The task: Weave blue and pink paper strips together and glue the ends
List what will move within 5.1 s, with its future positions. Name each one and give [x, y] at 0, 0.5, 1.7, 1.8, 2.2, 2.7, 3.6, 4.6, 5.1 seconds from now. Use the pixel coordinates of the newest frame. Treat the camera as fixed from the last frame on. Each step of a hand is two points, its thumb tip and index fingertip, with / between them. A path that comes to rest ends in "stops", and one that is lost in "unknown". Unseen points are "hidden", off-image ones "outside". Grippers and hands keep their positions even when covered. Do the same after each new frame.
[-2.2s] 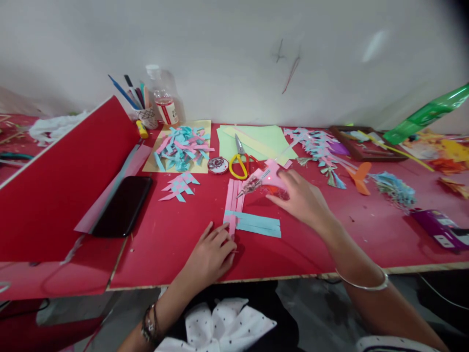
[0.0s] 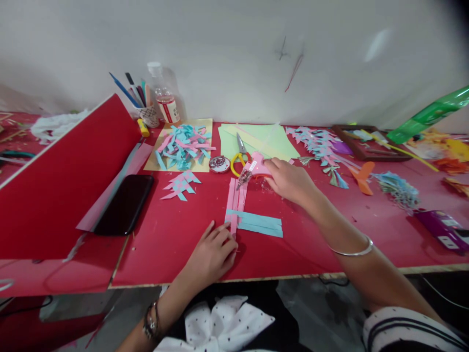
pink hot glue gun: [255, 167] [254, 161] [319, 191] stops
left hand: [231, 249]/[235, 251] [231, 250]/[234, 251] [230, 218]/[234, 219] [231, 204]/[234, 206] [227, 207]/[231, 204] [227, 220]/[233, 214] [234, 243]/[238, 224] [233, 242]/[238, 225] [231, 240]/[238, 225]
right hand: [269, 176]/[264, 166] [269, 169]/[263, 160] [318, 200]/[325, 194] [318, 200]/[325, 193] [260, 225]/[252, 216] [253, 226]/[243, 215] [242, 214]/[233, 210] [238, 188]/[234, 191] [238, 178]/[234, 179]

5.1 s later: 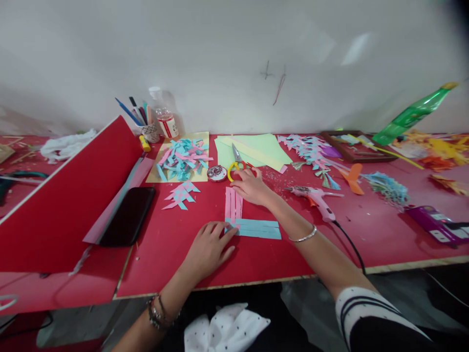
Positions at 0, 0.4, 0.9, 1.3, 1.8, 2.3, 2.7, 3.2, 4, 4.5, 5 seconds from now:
woven blue and pink paper strips: [239, 223] [239, 223] [236, 230] [239, 226] [247, 208] [217, 227] [230, 235] [228, 236] [201, 235] [211, 236] [222, 233]
left hand: [231, 246]/[237, 230] [231, 245]/[236, 231] [230, 244]/[229, 225] [227, 236]/[227, 236] [231, 214]/[231, 216] [203, 229]/[199, 233] [204, 242]/[198, 229] [224, 262]/[226, 234] [196, 264]/[199, 235] [206, 265]/[210, 234] [214, 258]/[216, 229]
right hand: [235, 186]/[231, 187] [252, 194]/[234, 198] [263, 221]/[255, 213] [289, 227]/[282, 221] [302, 224]/[300, 217] [304, 226]/[304, 218] [296, 226]/[293, 220] [289, 228]/[283, 225] [278, 229]/[269, 221] [261, 223]/[260, 223] [285, 178]/[283, 181]

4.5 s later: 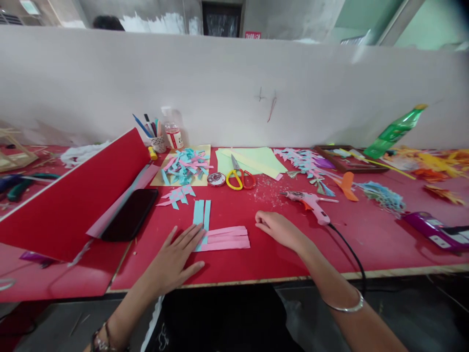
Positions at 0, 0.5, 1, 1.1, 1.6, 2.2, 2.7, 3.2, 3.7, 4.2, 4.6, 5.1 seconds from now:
pink hot glue gun: [309, 199] [309, 199] [309, 199] [309, 199] [309, 199] [309, 199] [300, 197] [300, 187] [240, 192] [237, 202] stops
woven blue and pink paper strips: [207, 235] [219, 233] [220, 233] [221, 233] [220, 232] [221, 232] [223, 231] [221, 233] [221, 232] [224, 234] stops
left hand: [201, 263]/[207, 232] [209, 256]/[212, 228] [209, 254]/[212, 229] [209, 253]/[214, 230] [209, 255]/[214, 231] [213, 233]/[212, 220] [208, 240]/[212, 240] [208, 244]/[214, 243] stops
right hand: [257, 224]/[256, 224] [274, 174]/[273, 178] [298, 121]/[288, 127] [246, 168]/[241, 168] [216, 209]/[215, 198] [211, 212]/[210, 212] [291, 203]/[294, 202] [301, 202]/[302, 192] [243, 205]/[244, 190] [245, 214]/[239, 198] [245, 214]/[239, 199] [247, 209]/[243, 199]

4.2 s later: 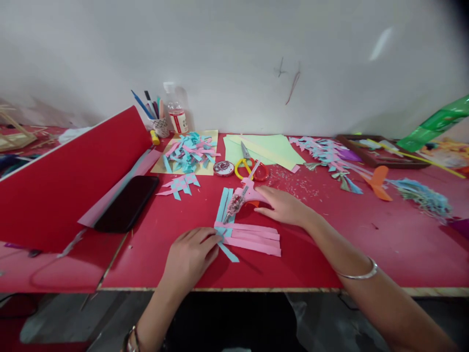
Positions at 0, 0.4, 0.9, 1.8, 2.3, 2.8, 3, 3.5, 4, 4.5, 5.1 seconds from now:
pink hot glue gun: [245, 195] [246, 195] [248, 192] [252, 184] [255, 179] [257, 176] [258, 175] [257, 179] [247, 195] [255, 185] [278, 170]
left hand: [213, 243]/[220, 240] [214, 244]/[220, 239] [214, 244]/[220, 239] [213, 243]/[220, 239] [214, 243]/[221, 239] [214, 243]/[221, 239] [214, 243]/[221, 239] [214, 243]/[221, 239] [215, 243]/[221, 239] [214, 243]/[221, 239] [218, 221]/[216, 224]
right hand: [255, 209]/[249, 190] [256, 208]/[249, 192] [258, 203]/[253, 192] [264, 194]/[260, 187] [266, 190]/[263, 181] [267, 188]/[266, 179] [268, 187]/[267, 177] [267, 190]/[264, 179] [259, 204]/[252, 191] [263, 199]/[260, 185] [277, 185]/[281, 169]

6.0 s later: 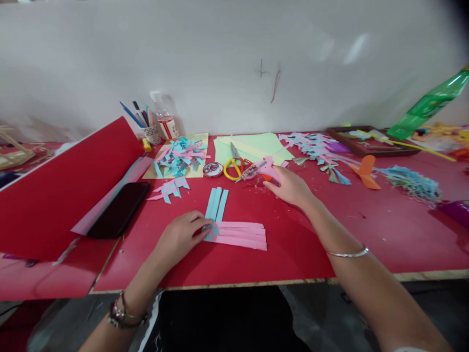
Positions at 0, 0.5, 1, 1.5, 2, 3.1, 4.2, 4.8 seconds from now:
woven blue and pink paper strips: [221, 228] [221, 228] [221, 228] [219, 227] [219, 225] [216, 225] [228, 223] [229, 226]
left hand: [207, 228]/[211, 225] [208, 227]/[212, 221] [209, 225]/[215, 213] [212, 211]/[218, 194] [216, 199]/[221, 186] [210, 226]/[202, 205] [228, 218]/[232, 220] [230, 230]/[235, 216]

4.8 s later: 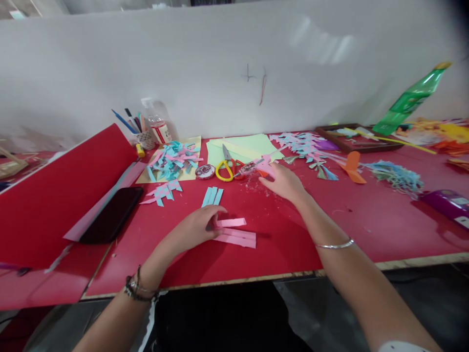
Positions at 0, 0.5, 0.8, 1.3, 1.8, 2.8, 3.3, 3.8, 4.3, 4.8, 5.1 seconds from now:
pink hot glue gun: [262, 165] [262, 166] [265, 175] [277, 178] stops
left hand: [221, 229]/[226, 216] [219, 213]/[218, 225] [219, 213]/[220, 218] [219, 212]/[219, 218] [219, 214]/[218, 226] [206, 208]/[213, 216] [208, 213]/[216, 220] [210, 218]/[216, 223] [208, 218]/[209, 227] [208, 226]/[207, 240] [206, 227]/[207, 241]
right hand: [261, 178]/[267, 167] [261, 179]/[267, 170] [264, 184]/[268, 178] [275, 181]/[276, 173] [235, 215]/[222, 210] [248, 225]/[250, 226] [229, 221]/[231, 223] [242, 212]/[241, 215] [251, 187]/[246, 191] [271, 190]/[266, 192] [286, 188]/[289, 185]

